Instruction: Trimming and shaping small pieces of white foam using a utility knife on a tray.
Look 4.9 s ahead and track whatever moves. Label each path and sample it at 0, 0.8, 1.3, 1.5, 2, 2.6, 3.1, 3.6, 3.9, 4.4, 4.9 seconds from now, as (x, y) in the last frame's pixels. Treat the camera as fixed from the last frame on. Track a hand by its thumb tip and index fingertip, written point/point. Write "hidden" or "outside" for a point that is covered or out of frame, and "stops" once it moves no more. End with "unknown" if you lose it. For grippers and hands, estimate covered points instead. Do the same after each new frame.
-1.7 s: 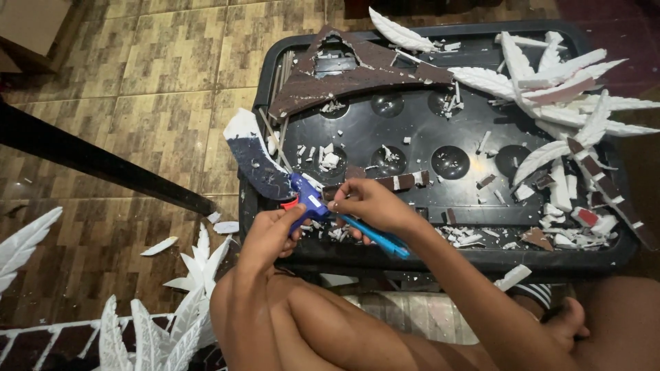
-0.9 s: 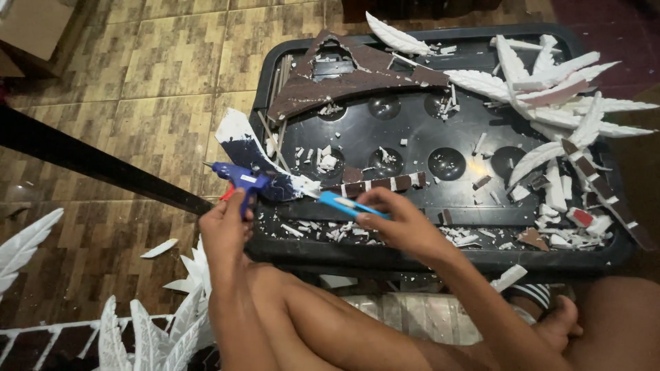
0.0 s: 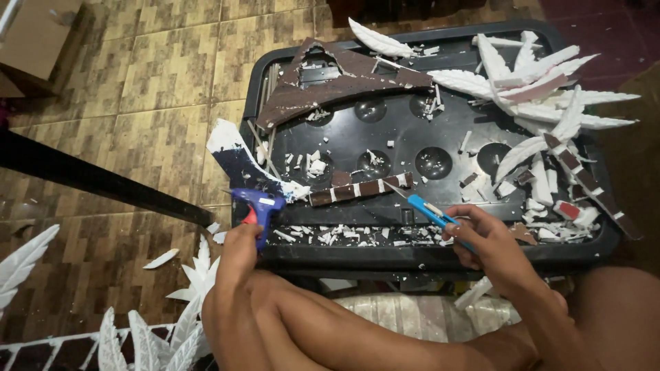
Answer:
light blue utility knife: (433, 213) (345, 225) (310, 205) (311, 205) (308, 208) (300, 204) (291, 200) (272, 193) (270, 190) (278, 194) (287, 203)
curved navy and white foam piece: (242, 165) (242, 165) (242, 165) (242, 165) (237, 166) (233, 165) (233, 165) (233, 165) (233, 165) (233, 165) (226, 157)
left hand: (260, 227)/(264, 234) (276, 232)/(262, 248) (278, 234)/(263, 239) (281, 233)/(264, 238) (281, 234)/(263, 237) (282, 233)/(265, 239) stops
right hand: (450, 224)/(445, 213) (358, 246)/(350, 223) (322, 222)/(315, 203) (322, 222)/(315, 202) (321, 225)/(313, 205) (312, 220)/(302, 197) (303, 219)/(294, 195) (287, 226)/(286, 207) (284, 220)/(286, 204) (287, 206)/(288, 194) (296, 216)/(290, 196)

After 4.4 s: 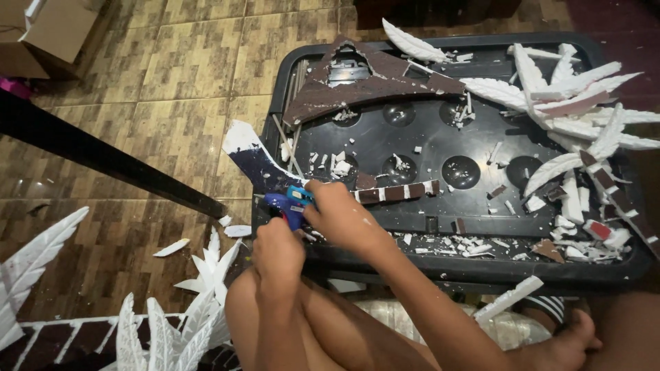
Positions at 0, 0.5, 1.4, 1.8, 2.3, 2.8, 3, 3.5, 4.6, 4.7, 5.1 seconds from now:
light blue utility knife: (300, 195) (310, 206) (321, 206) (322, 186) (325, 197) (325, 202) (322, 205) (410, 177) (503, 216) (500, 220) (488, 226)
curved navy and white foam piece: (258, 165) (251, 155) (244, 167) (269, 168) (267, 167) (270, 157) (269, 158) (275, 166) stops
left hand: (299, 235)/(287, 239) (298, 236)/(286, 240) (298, 234)/(283, 239) (292, 233)/(280, 235) (294, 233)/(287, 225) (291, 236)/(289, 227) (291, 237)/(289, 228) (290, 239)/(284, 231) unknown
right hand: (310, 208)/(309, 195) (319, 219)/(313, 198) (333, 220)/(327, 204) (333, 197)/(321, 183) (338, 208)/(326, 197) (336, 212)/(329, 198) (332, 220)/(327, 206) (422, 208)/(417, 180) (502, 244)/(504, 218) (496, 244)/(499, 218) (485, 248)/(487, 224)

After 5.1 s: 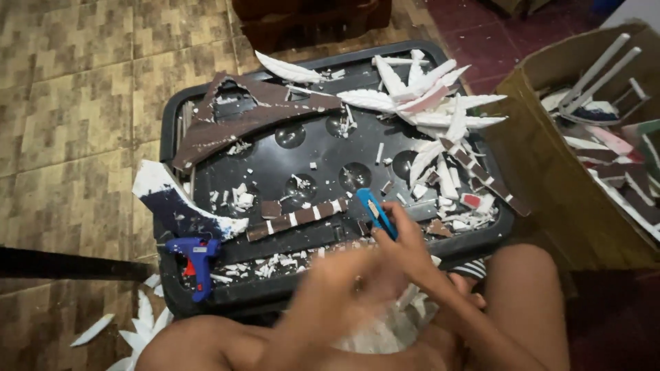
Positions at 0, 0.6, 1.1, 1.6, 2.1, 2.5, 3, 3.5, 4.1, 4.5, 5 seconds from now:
light blue utility knife: (376, 213) (386, 214) (381, 223) (377, 219) (380, 229) (395, 224) (402, 211) (436, 201) (377, 227) (397, 209) (416, 198)
white foam strip with brown striped face: (298, 218) (305, 214) (336, 208) (346, 229) (344, 236) (346, 243) (351, 235) (393, 210) (312, 211) (304, 190) (290, 182)
left hand: (390, 299)/(392, 275) (314, 219)/(307, 203) (338, 219)/(325, 210) (330, 212)/(353, 214) (331, 212)/(343, 214) (326, 208)/(342, 224) (334, 240)/(335, 233) (312, 218)/(302, 207) (309, 204)/(313, 199) (288, 194)/(291, 188) (286, 196)/(274, 182)
right hand: (377, 233)/(376, 211) (376, 222)/(378, 213) (370, 223)/(374, 241) (371, 222)/(369, 223) (373, 237)/(373, 231) (360, 235)/(368, 206) (372, 228)/(376, 219) (410, 210)/(412, 204) (364, 238)/(368, 220) (390, 217)/(395, 191) (401, 203)/(413, 191)

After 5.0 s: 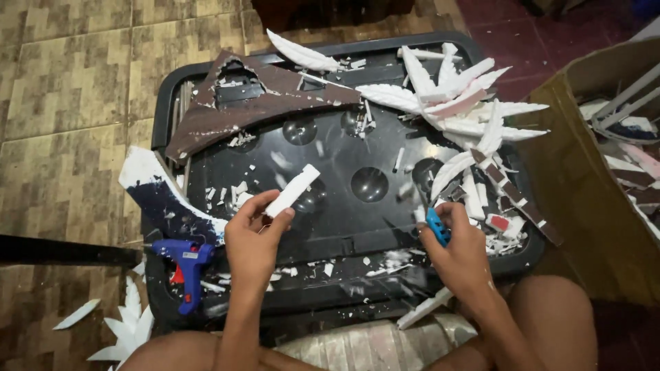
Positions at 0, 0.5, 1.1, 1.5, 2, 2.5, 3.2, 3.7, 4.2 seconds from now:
light blue utility knife: (437, 226) (411, 237) (382, 250) (382, 250) (384, 248) (383, 248) (383, 251) (381, 245) (382, 245)
white foam strip with brown striped face: (293, 191) (348, 220) (367, 227) stops
left hand: (291, 214)/(277, 197) (336, 238)/(333, 217) (348, 241)/(350, 224) (349, 239)/(349, 224) (348, 238)/(349, 225) (348, 238)/(348, 224) (348, 238)/(351, 227) (357, 240)/(352, 228) (357, 235)/(354, 225)
right hand: (420, 230)/(435, 217) (401, 238)/(398, 232) (374, 246)/(373, 261) (373, 243)/(376, 269) (374, 239)/(377, 266) (373, 238)/(376, 267) (376, 243)/(378, 270) (372, 237)/(374, 263) (376, 240)/(378, 260)

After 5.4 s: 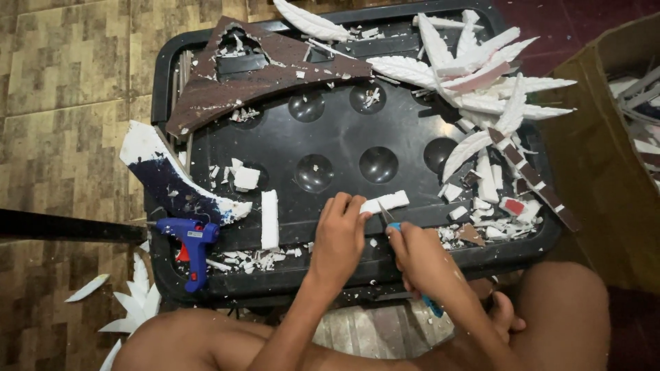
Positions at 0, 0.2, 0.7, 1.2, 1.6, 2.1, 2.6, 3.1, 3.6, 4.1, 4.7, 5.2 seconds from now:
light blue utility knife: (396, 233) (393, 224) (392, 223) (384, 219) (386, 226) (396, 239) (388, 215) (388, 210) (388, 213) (389, 221) (394, 235) (391, 212)
left hand: (370, 212)/(367, 205) (370, 212)/(368, 205) (372, 213)/(369, 206) (370, 215)/(365, 205) (366, 216)/(364, 205) (366, 215)/(366, 201) (371, 214)/(369, 200) (370, 216)/(368, 217) (369, 217)/(370, 219) (367, 219)/(369, 210) (367, 219)/(369, 210) (374, 215)/(371, 224)
right hand: (393, 231)/(396, 255) (387, 225)/(394, 249) (386, 227)/(397, 246) (390, 233)/(397, 238) (402, 244)/(401, 250) (396, 253)/(408, 261) (385, 221)/(393, 231) (385, 217)/(393, 227) (384, 223)/(393, 229) (384, 233)/(395, 242) (392, 251)/(403, 259) (387, 218)/(394, 224)

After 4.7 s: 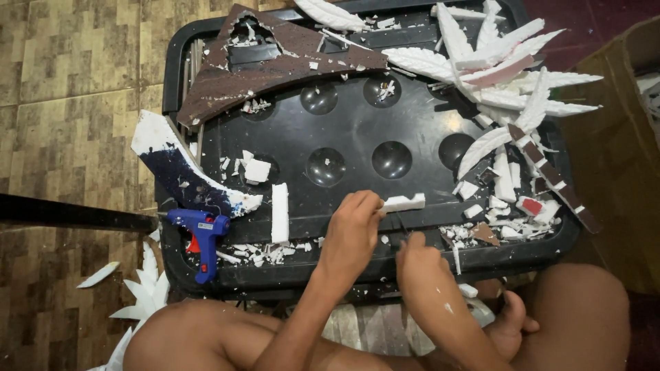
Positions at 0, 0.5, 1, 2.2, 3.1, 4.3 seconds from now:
light blue utility knife: (404, 234) (403, 210) (402, 215) (404, 228) (414, 219) (400, 219)
left hand: (377, 217)/(380, 208) (385, 213)/(382, 222) (383, 212)/(379, 226) (380, 220)/(379, 218) (385, 219)/(386, 213) (384, 218)/(390, 206)
right hand: (402, 250)/(412, 258) (398, 216)/(404, 222) (400, 222)/(407, 229) (401, 243)/(412, 253) (405, 225)/(405, 233) (396, 234)/(409, 240)

